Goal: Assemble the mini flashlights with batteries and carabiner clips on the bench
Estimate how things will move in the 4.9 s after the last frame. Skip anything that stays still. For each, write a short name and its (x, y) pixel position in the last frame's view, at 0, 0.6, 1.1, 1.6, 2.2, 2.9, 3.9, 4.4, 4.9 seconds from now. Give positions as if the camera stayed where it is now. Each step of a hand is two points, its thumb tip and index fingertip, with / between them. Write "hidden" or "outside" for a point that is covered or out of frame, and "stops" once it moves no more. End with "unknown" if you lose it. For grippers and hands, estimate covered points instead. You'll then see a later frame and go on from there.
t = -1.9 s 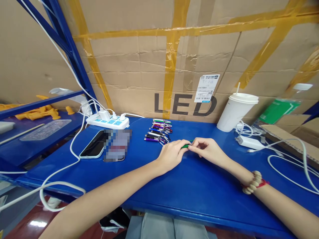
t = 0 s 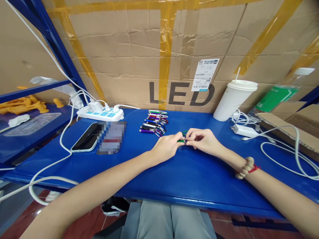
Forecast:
green mini flashlight: (181, 141) (181, 138) (180, 138) (179, 136) (180, 134) (179, 141) (178, 137) stops
left hand: (183, 143)/(183, 143) (183, 140)/(184, 138) (182, 139)/(184, 138) (181, 138)/(182, 136) (181, 136)/(183, 137) (182, 144)/(182, 142) (182, 137)/(182, 137) (182, 137)/(184, 135) (182, 137)/(184, 133)
right hand: (185, 143)/(192, 146) (183, 139)/(190, 143) (181, 139)/(188, 142) (181, 137)/(187, 140) (183, 137)/(184, 137) (182, 146)/(189, 146) (183, 137)/(184, 139) (182, 133)/(183, 136) (182, 132)/(182, 132)

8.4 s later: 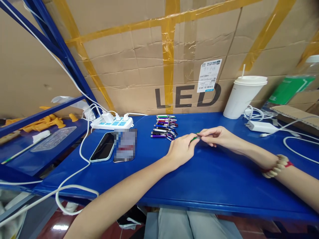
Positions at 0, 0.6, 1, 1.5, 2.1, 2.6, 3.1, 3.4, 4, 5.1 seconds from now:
left hand: (197, 139)/(200, 140) (196, 139)/(200, 139) (197, 138)/(199, 139) (198, 143)/(201, 147) (196, 141)/(199, 139) (194, 138)/(198, 138) (195, 139)/(201, 136) (194, 138)/(198, 135) (197, 141)/(201, 143) (198, 141)/(199, 139)
right hand: (201, 139)/(196, 138) (199, 138)/(195, 136) (200, 138)/(199, 138) (202, 143)/(204, 144) (200, 145)/(205, 145) (197, 140)/(200, 140) (197, 140)/(201, 142) (197, 138)/(200, 138) (203, 143)/(203, 143) (198, 139)/(204, 143)

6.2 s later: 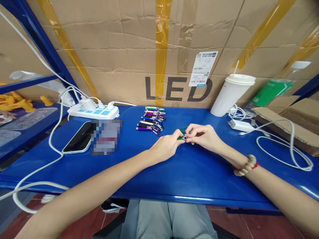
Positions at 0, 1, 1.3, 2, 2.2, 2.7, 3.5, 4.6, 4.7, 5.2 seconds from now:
green mini flashlight: (181, 138) (180, 135) (185, 139) (185, 141) (183, 138) (182, 136) (181, 137) (177, 130) (177, 131) (179, 133)
left hand: (183, 140)/(183, 140) (183, 137)/(184, 136) (185, 141)/(187, 142) (184, 144)/(190, 142) (183, 139)/(188, 138) (183, 138)/(187, 140) (180, 138)/(180, 141) (178, 132)/(182, 130) (179, 132)/(182, 130) (182, 134)/(185, 133)
right hand: (185, 141)/(189, 142) (185, 137)/(188, 138) (188, 142)/(191, 135) (186, 146)/(188, 136) (184, 140)/(189, 132) (188, 137)/(187, 141) (183, 138)/(193, 142) (184, 132)/(180, 127) (185, 131)/(181, 125) (186, 132)/(183, 130)

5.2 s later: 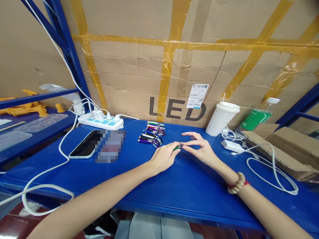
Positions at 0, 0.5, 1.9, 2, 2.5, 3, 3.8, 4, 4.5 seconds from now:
green mini flashlight: (177, 147) (178, 149) (175, 150) (176, 150) (180, 153) (180, 150) (179, 152) (177, 148) (180, 153)
left hand: (179, 149)/(182, 148) (180, 150)/(184, 149) (180, 152)/(179, 152) (180, 151)/(180, 150) (184, 155)/(189, 152) (180, 150)/(184, 150) (183, 151)/(182, 157) (180, 149)/(184, 153) (179, 154)/(182, 157)
right hand: (183, 147)/(180, 145) (183, 150)/(181, 149) (181, 151)/(184, 154) (182, 151)/(184, 152) (183, 156)/(184, 146) (181, 151)/(184, 141) (187, 148)/(184, 152) (186, 145)/(183, 149) (183, 155)/(187, 155)

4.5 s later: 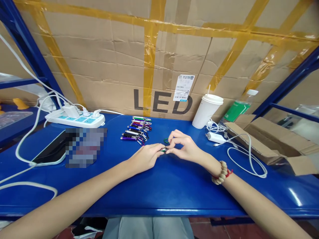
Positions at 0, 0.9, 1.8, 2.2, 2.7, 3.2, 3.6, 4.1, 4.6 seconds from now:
left hand: (162, 151)/(166, 153) (162, 147)/(167, 145) (163, 150)/(165, 153) (164, 148)/(165, 148) (166, 152)/(172, 146) (166, 155)/(174, 152) (165, 152)/(169, 152) (164, 150)/(166, 154) (165, 156)/(169, 158)
right hand: (165, 152)/(171, 152) (168, 146)/(167, 145) (166, 153)/(175, 154) (167, 148)/(172, 149) (169, 154)/(171, 144) (168, 158)/(174, 143) (166, 155)/(170, 143) (169, 150)/(166, 152) (168, 155)/(168, 158)

